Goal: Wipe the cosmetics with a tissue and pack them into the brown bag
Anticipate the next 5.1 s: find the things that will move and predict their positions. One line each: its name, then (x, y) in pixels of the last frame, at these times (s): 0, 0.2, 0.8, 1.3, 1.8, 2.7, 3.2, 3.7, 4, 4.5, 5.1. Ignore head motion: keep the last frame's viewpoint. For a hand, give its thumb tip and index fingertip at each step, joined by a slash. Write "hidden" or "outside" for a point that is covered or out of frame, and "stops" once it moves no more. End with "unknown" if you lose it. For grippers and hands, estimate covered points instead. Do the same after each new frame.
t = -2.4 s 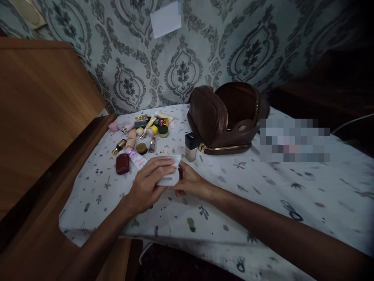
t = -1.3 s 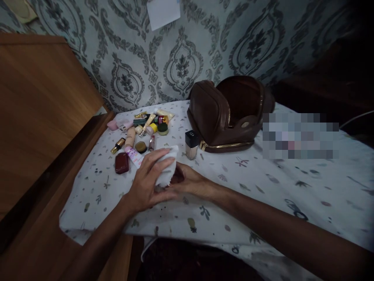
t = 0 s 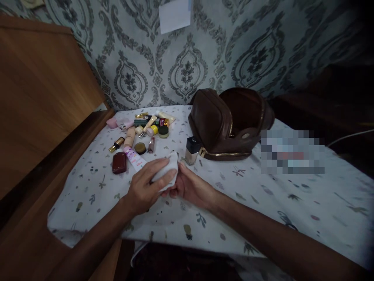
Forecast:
white tissue: (168, 170) (169, 174) (169, 176) (162, 173) (154, 171) (167, 185) (166, 175) (170, 184) (184, 185) (204, 177) (191, 209)
glittery gold rectangular compact: (177, 170) (180, 166) (177, 171) (172, 176) (174, 163) (177, 180) (178, 173) (186, 179) (204, 185) (235, 184) (235, 194)
left hand: (168, 183)/(177, 173) (171, 195)/(176, 177) (166, 186)/(172, 183) (164, 175)/(168, 166) (159, 178)/(162, 171) (167, 202)/(176, 186) (163, 186)/(172, 174) (176, 196)/(178, 170) (192, 198)/(202, 154) (225, 214)/(218, 157) (222, 200)/(215, 165)
right hand: (179, 160)/(162, 169) (186, 153)/(162, 167) (186, 151)/(163, 157) (174, 159)/(161, 162) (181, 153)/(170, 153) (173, 184)/(162, 168) (184, 172)/(170, 175) (189, 183)/(167, 169) (217, 204)/(180, 172) (271, 210)/(241, 157) (273, 209)/(247, 184)

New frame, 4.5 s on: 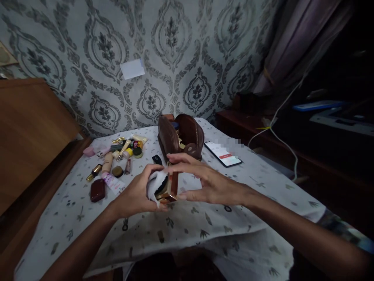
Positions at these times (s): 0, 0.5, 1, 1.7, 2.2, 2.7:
white tissue: (155, 186) (144, 209) (152, 208) (160, 205) stops
glittery gold rectangular compact: (168, 186) (165, 192) (188, 122) hidden hidden hidden
left hand: (168, 207)/(164, 170) (154, 197)/(164, 175) (165, 200)/(166, 195) (164, 198)/(162, 193) (167, 198)/(164, 202) (166, 199)/(164, 201)
right hand: (180, 196)/(164, 170) (173, 195)/(168, 184) (193, 118)/(196, 118) (181, 120)/(180, 118) unknown

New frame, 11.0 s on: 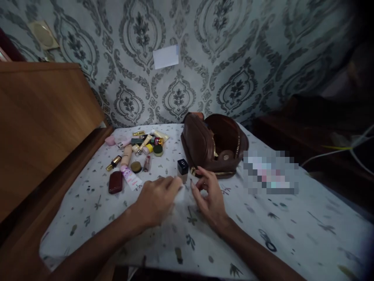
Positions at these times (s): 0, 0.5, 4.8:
round powder jar with rose-gold lid: (122, 140) (122, 140) (148, 181)
left hand: (172, 194)/(180, 187) (126, 170)/(128, 166) (143, 189)/(153, 173)
right hand: (194, 183)/(197, 168) (177, 198)/(171, 200) (173, 201)/(166, 189)

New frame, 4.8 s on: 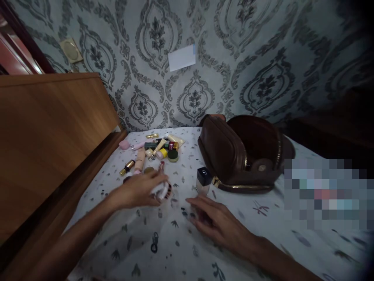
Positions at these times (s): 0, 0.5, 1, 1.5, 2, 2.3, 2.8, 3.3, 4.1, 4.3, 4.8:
white tissue: hidden hidden (177, 199) (177, 206) (162, 195) (171, 202) (174, 201) (165, 184) (180, 202) (180, 206) (174, 202)
round powder jar with rose-gold lid: (162, 190) (174, 202) (183, 203) (184, 204) (177, 204) (179, 203) (180, 207) (178, 205) (189, 202) (189, 201) (187, 197)
left hand: (156, 199)/(167, 181) (159, 182)/(164, 179) (182, 209)/(183, 190) (181, 221)/(187, 209) (168, 196)/(164, 195) (178, 205)/(182, 191) (177, 202)/(182, 189) (170, 185)/(170, 181) (182, 200)/(197, 190) (181, 209)/(197, 192) (180, 217)/(186, 181)
right hand: (192, 217)/(183, 201) (175, 216)/(174, 190) (174, 214)/(178, 199) (175, 214)/(177, 196) (174, 217)/(175, 195) (174, 216)/(175, 196) (174, 220)/(176, 200) (174, 220)/(174, 189) (181, 214)/(182, 190) (188, 204)/(184, 188) (193, 193)/(182, 194)

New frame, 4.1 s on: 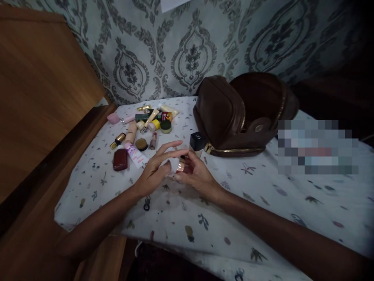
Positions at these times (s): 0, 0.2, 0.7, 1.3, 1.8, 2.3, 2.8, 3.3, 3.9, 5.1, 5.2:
white tissue: (172, 165) (171, 168) (166, 166) (160, 157) (163, 163) (167, 162) (164, 154) (163, 153) (164, 148) (156, 152) (156, 151)
round powder jar with rose-gold lid: (181, 165) (181, 165) (179, 161) (172, 170) (173, 172) (175, 174) (173, 168) (172, 166) (173, 161) stops
left hand: (173, 163)/(190, 153) (173, 171)/(189, 153) (172, 179)/(179, 144) (163, 167)/(168, 144) (161, 164)/(173, 157) (161, 162)/(175, 158) (157, 163)/(168, 148) (160, 162)/(170, 144) (176, 177)/(168, 141) (172, 172)/(166, 138) (169, 169)/(165, 138)
right hand: (172, 175)/(175, 156) (180, 166)/(177, 154) (186, 155)/(174, 159) (176, 167)/(166, 164) (167, 185)/(165, 159) (167, 187)/(168, 164) (169, 182)/(171, 158) (179, 166)/(172, 152) (182, 161)/(169, 159) (181, 161)/(174, 160) (180, 161)/(175, 164)

